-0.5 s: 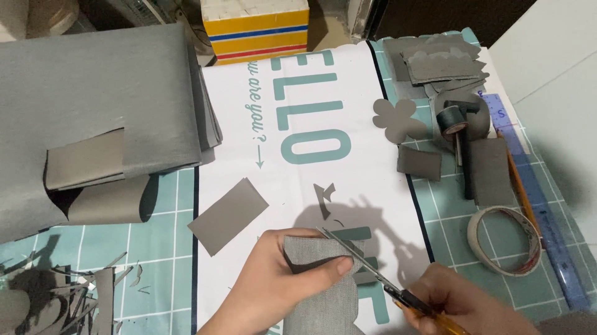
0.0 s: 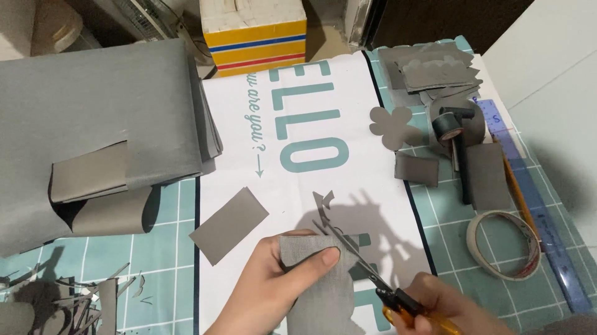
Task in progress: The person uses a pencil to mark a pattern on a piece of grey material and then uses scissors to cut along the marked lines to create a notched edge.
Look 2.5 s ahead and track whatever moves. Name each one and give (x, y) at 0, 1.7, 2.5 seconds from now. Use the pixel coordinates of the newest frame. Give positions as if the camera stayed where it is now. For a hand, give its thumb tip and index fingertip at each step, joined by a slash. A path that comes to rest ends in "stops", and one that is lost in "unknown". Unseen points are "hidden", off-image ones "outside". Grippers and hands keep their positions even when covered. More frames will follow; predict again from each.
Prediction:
orange-handled scissors: (382, 288) (357, 216) (390, 281)
grey fabric piece with notched edge: (319, 293) (381, 282) (349, 285)
left hand: (336, 249)/(343, 265) (329, 253)/(325, 265) (319, 245)/(318, 256)
right hand: (415, 315)/(421, 319) (408, 305)/(410, 307) (408, 311)/(413, 311)

